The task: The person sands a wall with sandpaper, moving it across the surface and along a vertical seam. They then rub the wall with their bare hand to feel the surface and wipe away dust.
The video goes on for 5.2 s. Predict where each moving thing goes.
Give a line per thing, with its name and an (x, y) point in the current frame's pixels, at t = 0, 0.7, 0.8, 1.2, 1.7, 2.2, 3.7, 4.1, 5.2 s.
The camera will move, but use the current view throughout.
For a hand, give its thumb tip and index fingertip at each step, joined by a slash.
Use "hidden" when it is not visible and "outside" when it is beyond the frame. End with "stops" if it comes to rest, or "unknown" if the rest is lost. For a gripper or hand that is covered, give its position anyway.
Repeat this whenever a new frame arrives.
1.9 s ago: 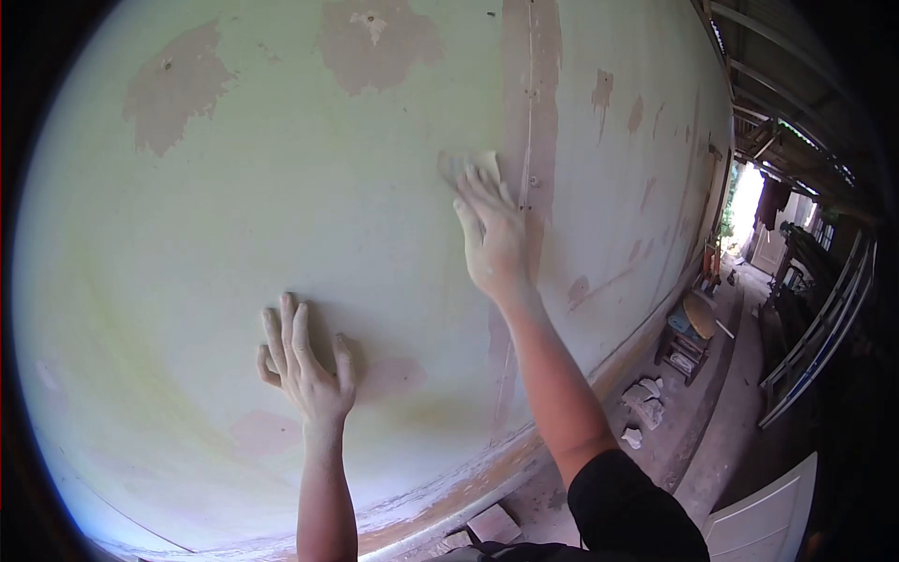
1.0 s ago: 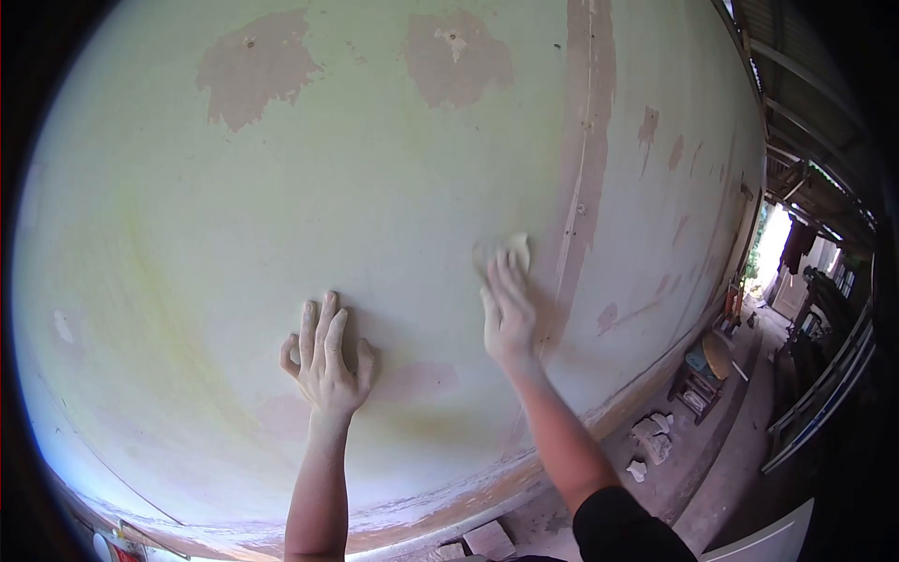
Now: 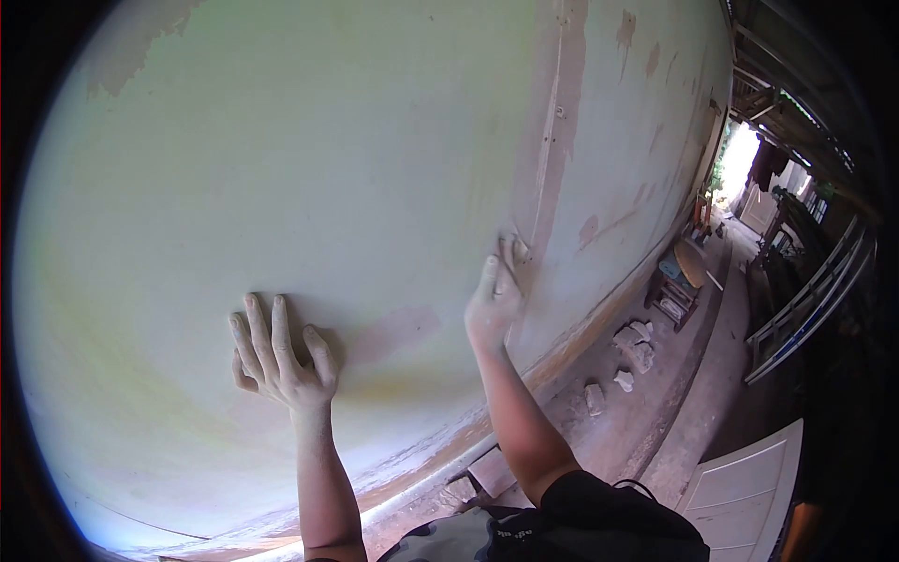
small piece of sandpaper: (513, 251) (517, 253) (518, 279) (508, 239) (508, 228) (517, 290) (490, 324) (515, 262) (520, 254)
left hand: (299, 328)/(274, 298) (301, 331)/(272, 304) (304, 333)/(272, 305) (378, 323)/(349, 295) (412, 322)/(399, 295) (412, 319)/(396, 295) (413, 351)/(409, 320) (420, 352)/(404, 315) unknown
right hand: (490, 264)/(494, 244) (469, 265)/(501, 232) (495, 284)/(521, 264) (480, 259)/(494, 231) (476, 250)/(487, 222) (491, 305)/(503, 284) (468, 340)/(478, 323) (488, 286)/(495, 265) (494, 276)/(501, 256)

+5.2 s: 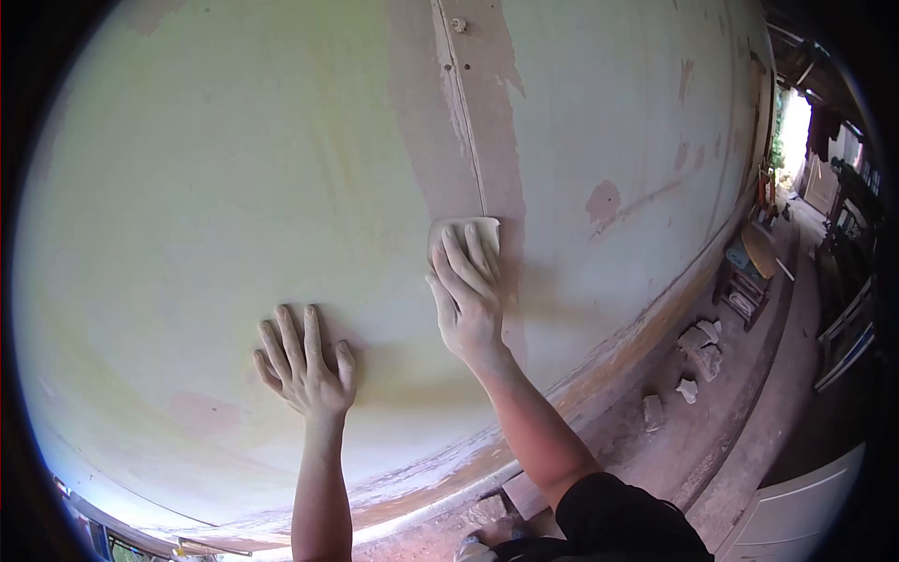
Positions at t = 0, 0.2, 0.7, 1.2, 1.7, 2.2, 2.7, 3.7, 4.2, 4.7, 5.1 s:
small piece of sandpaper: (468, 242) (490, 328) (489, 306) (476, 277) (454, 233) (466, 211) (474, 243) (442, 321) (371, 344) (352, 335) (350, 326)
right hand: (431, 276)/(436, 247) (454, 347)/(460, 329) (459, 338)/(461, 319) (439, 307)/(440, 284) (411, 268)/(413, 239) (424, 252)/(427, 226) (431, 266)/(435, 239) (416, 365)/(405, 340) (342, 371)/(349, 327) (318, 359)/(337, 312) (314, 348)/(338, 301)

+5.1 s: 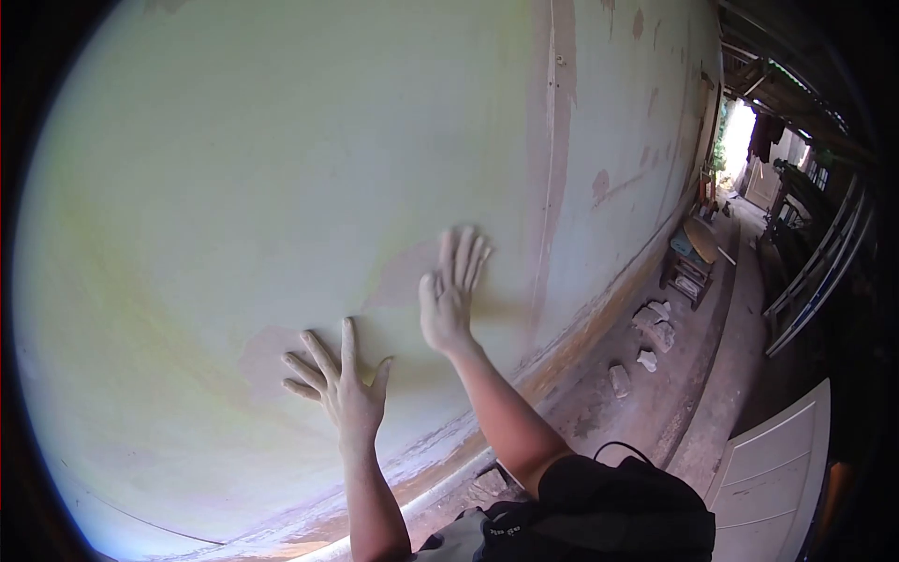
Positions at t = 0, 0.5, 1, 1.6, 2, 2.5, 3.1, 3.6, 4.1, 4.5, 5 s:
small piece of sandpaper: (466, 250) (469, 239) (484, 245) (485, 259) (514, 247) (529, 216) (487, 258) (530, 183) (521, 196) (513, 206) (520, 219)
right hand: (428, 272)/(453, 231) (434, 257)/(463, 219) (445, 255)/(481, 222) (454, 277)/(480, 243) (491, 249)/(517, 229) (504, 216)/(530, 194) (449, 282)/(466, 244) (505, 179)/(533, 157) unknown

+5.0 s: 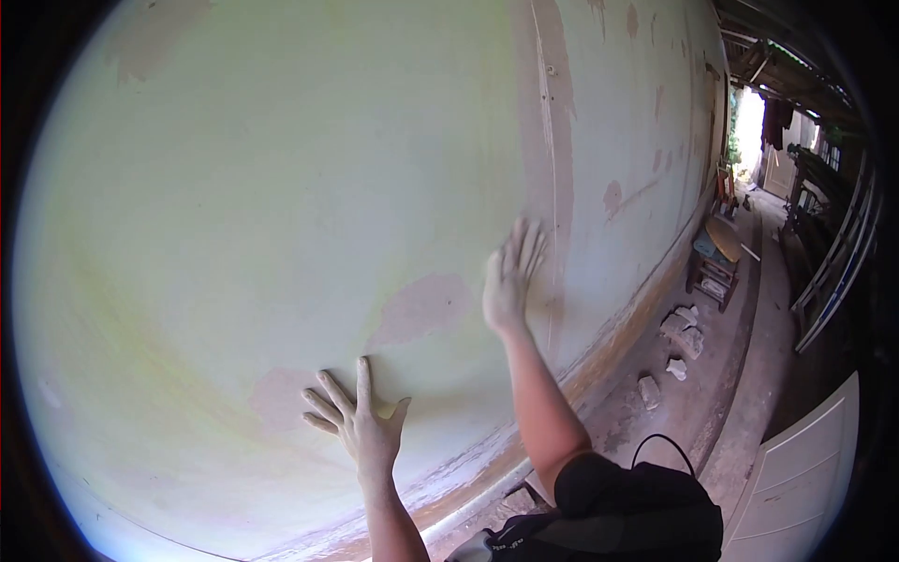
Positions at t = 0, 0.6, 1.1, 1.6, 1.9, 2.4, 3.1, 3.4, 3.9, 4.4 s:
small piece of sandpaper: (525, 244) (523, 239) (485, 280) (484, 304) (481, 187) (487, 171) (441, 255) (559, 238) (523, 246) (527, 240)
right hand: (495, 250)/(521, 218) (492, 243)/(521, 211) (446, 303)/(468, 260) (450, 333)/(466, 290) (445, 219)/(465, 169) (454, 198)/(470, 150) (420, 286)/(428, 236) (546, 238)/(559, 217) (501, 258)/(517, 224) (505, 236)/(525, 213)

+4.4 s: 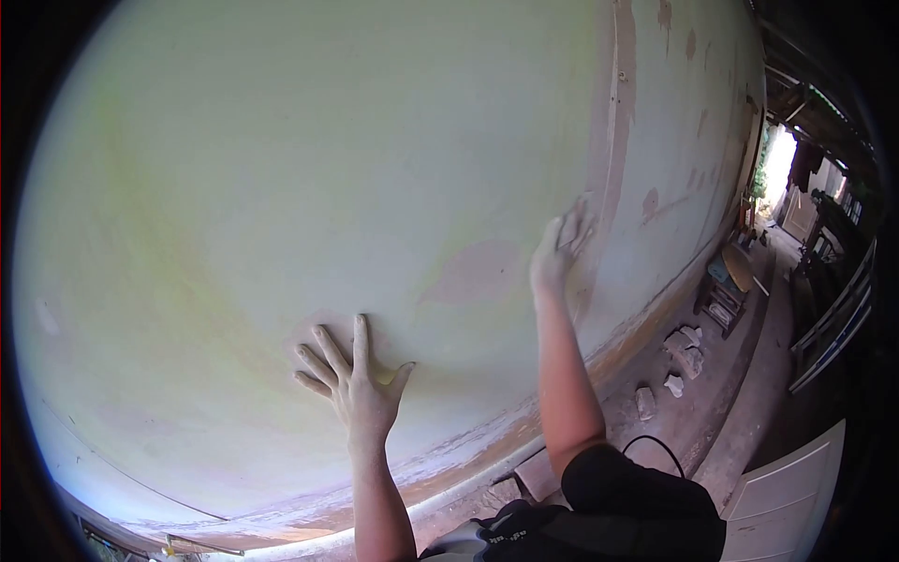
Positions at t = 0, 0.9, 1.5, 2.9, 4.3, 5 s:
small piece of sandpaper: (577, 226) (523, 239) (522, 256) (441, 74) (438, 25) (483, 39)
right hand: (560, 218)/(578, 202) (496, 255)/(508, 223) (495, 282)/(503, 243) (382, 129)/(396, 57) (386, 49)/outside (428, 30)/outside

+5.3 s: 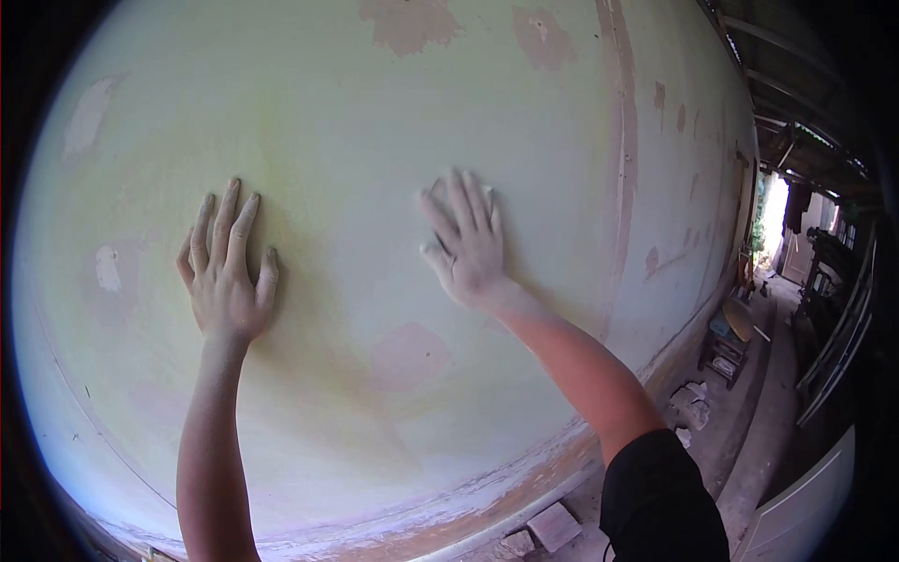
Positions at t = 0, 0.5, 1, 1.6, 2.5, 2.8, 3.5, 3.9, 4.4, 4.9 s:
small piece of sandpaper: (457, 202) (484, 200) (565, 205) (572, 212) (562, 241) (562, 212) (533, 248) (514, 271) (501, 273) (461, 358)
left hand: (258, 253)/(250, 197) (253, 251)/(249, 195) (256, 255)/(249, 200) (247, 249)/(245, 196) (358, 293)/(381, 250) (302, 266)/(326, 216) (293, 301)/(308, 249) (301, 297)/(314, 247) (304, 297)/(323, 249) (308, 300)/(321, 254)
right hand: (445, 219)/(460, 167) (455, 227)/(460, 180) (536, 202)/(565, 178) (541, 218)/(561, 189) (537, 266)/(547, 236) (536, 223)/(557, 194) unknown

